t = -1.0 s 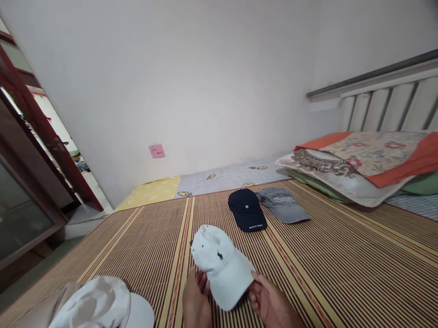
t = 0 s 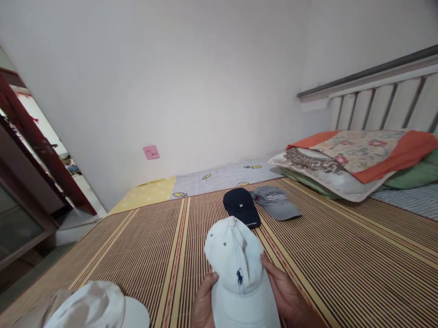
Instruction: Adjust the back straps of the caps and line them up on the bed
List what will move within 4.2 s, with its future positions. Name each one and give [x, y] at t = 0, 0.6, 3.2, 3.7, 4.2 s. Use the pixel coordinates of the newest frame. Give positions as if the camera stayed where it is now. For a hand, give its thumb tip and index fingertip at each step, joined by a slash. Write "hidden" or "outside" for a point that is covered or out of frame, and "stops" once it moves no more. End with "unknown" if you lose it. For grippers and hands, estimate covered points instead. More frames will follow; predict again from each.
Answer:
pale blue-white cap with polo logo: [240, 272] [245, 278] [237, 283] [249, 290] [247, 289]
right hand: [258, 253]/[244, 249] [272, 244]/[251, 244] [266, 244]/[244, 249] [276, 249]/[257, 254] [272, 246]/[257, 251]

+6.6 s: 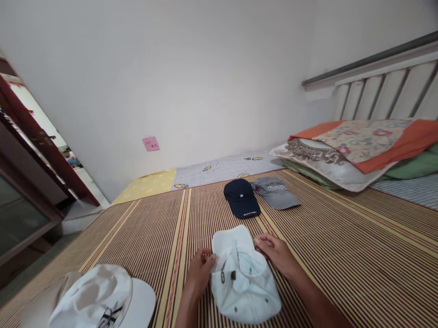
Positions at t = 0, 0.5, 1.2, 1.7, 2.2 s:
left hand: [216, 254]/[212, 254] [220, 267]/[219, 259] [216, 278]/[221, 271] [214, 267]/[211, 269] [210, 256]/[210, 264]
right hand: [254, 239]/[256, 243] [259, 237]/[258, 237] [249, 276]/[242, 279] [266, 256]/[257, 244] [255, 249]/[256, 249]

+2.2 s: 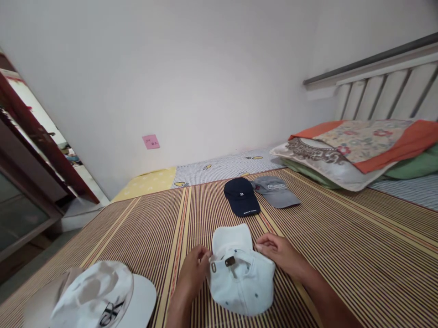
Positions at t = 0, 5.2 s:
pale blue-white cap with polo logo: [240, 272] [243, 285]
left hand: [210, 252]/[210, 261] [207, 304]/[203, 325]
right hand: [255, 247]/[256, 246] [277, 270]/[272, 275]

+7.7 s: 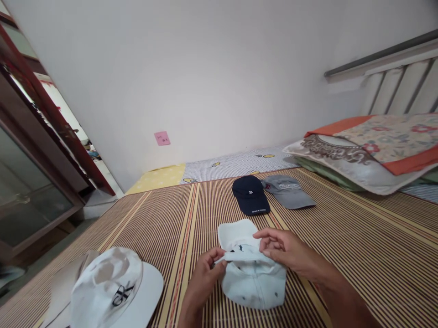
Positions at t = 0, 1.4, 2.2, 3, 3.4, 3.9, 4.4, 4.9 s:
pale blue-white cap with polo logo: [250, 268] [244, 267] [243, 267] [246, 266] [247, 268] [248, 267] [247, 267] [248, 257]
left hand: [230, 258]/[230, 261] [218, 251]/[218, 265] [225, 256]/[230, 263] [226, 269]/[225, 262] [230, 263]/[226, 268] [230, 259]/[229, 264] [231, 258]/[233, 271] [255, 275]/[259, 291]
right hand: [264, 253]/[254, 240] [262, 250]/[267, 253] [262, 282]/[253, 269] [253, 250]/[256, 261] [257, 265]/[254, 267] [259, 261]/[254, 263] [257, 256]/[254, 257] [269, 254]/[270, 252]

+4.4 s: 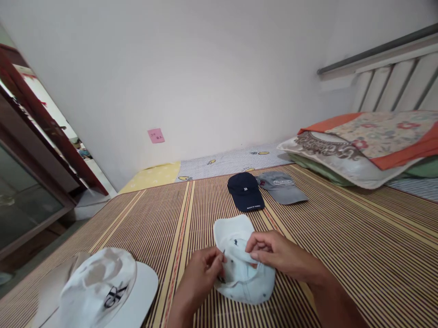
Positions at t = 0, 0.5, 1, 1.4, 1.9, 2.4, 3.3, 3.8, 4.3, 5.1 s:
pale blue-white cap with polo logo: [241, 262] [243, 253] [240, 252] [241, 253] [241, 251] [237, 253] [233, 261] stops
left hand: [225, 255]/[227, 267] [249, 270]/[253, 285] [247, 276]/[250, 276] [257, 304]/[249, 271] [240, 276]/[244, 269] [239, 259]/[235, 274] [207, 260]/[212, 261] [209, 246]/[211, 254] [212, 265]/[213, 262] [225, 278]/[223, 264]
right hand: [250, 251]/[248, 252] [263, 249]/[264, 248] [263, 242]/[262, 243] [265, 246]/[262, 245] [264, 242]/[261, 242] [255, 264]/[252, 257] [248, 264]/[249, 263] [242, 269]/[244, 266] [234, 279]/[230, 274] [239, 252]/[238, 256]

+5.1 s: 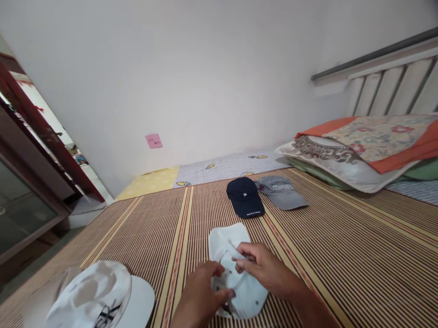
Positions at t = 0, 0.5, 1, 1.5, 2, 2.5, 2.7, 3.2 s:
left hand: [226, 293]/[224, 277] [224, 283]/[224, 285] [221, 262]/[221, 267] [223, 262]/[221, 268] [223, 264]/[222, 269] [222, 264]/[220, 273] stops
right hand: [240, 265]/[239, 269] [242, 253]/[241, 251] [244, 247]/[241, 244] [232, 251]/[235, 257] [237, 246]/[240, 265] [234, 258]/[230, 267] [234, 258]/[233, 267] [234, 263]/[233, 274]

